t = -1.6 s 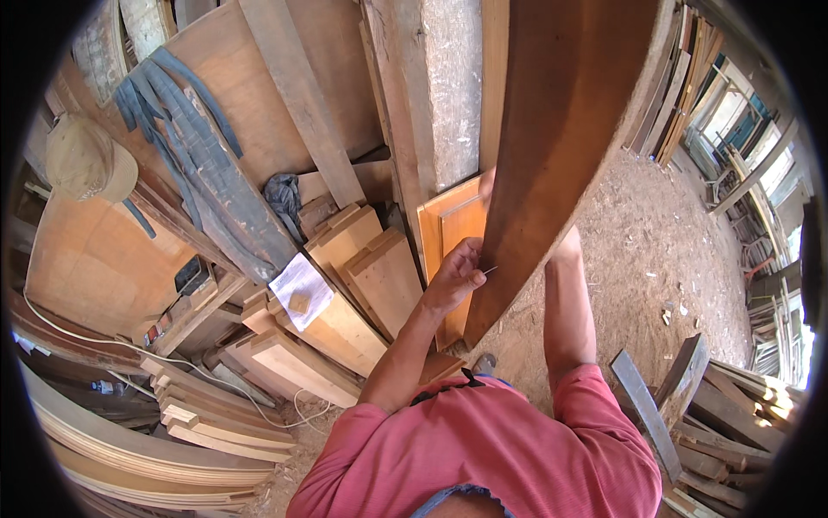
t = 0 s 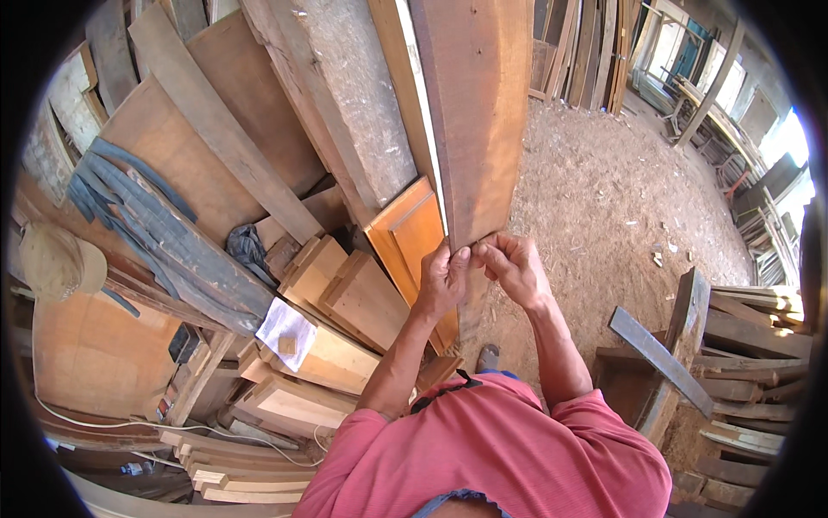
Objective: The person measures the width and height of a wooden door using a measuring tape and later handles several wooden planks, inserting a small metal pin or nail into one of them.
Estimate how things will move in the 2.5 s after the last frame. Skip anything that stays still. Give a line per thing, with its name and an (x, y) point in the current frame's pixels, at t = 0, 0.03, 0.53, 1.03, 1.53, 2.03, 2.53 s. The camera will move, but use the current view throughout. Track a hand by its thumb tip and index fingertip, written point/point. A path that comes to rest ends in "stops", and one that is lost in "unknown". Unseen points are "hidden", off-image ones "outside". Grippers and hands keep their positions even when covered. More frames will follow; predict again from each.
long reddish-brown wooden plank: (479, 129) (477, 129) (443, 95) (434, 68) (401, 129) (390, 151) (370, 142)
left hand: (466, 248)/(473, 238) (465, 248)/(472, 237) (449, 242)/(453, 233) (450, 240)/(454, 224) (448, 237)/(437, 219) (437, 243)/(428, 226) (409, 248)/(405, 221)
right hand: (484, 249)/(484, 256) (484, 250)/(484, 256) (471, 244)/(474, 247) (466, 234)/(471, 234) (478, 219)/(486, 201) (451, 233)/(454, 229) (466, 228)/(455, 221)

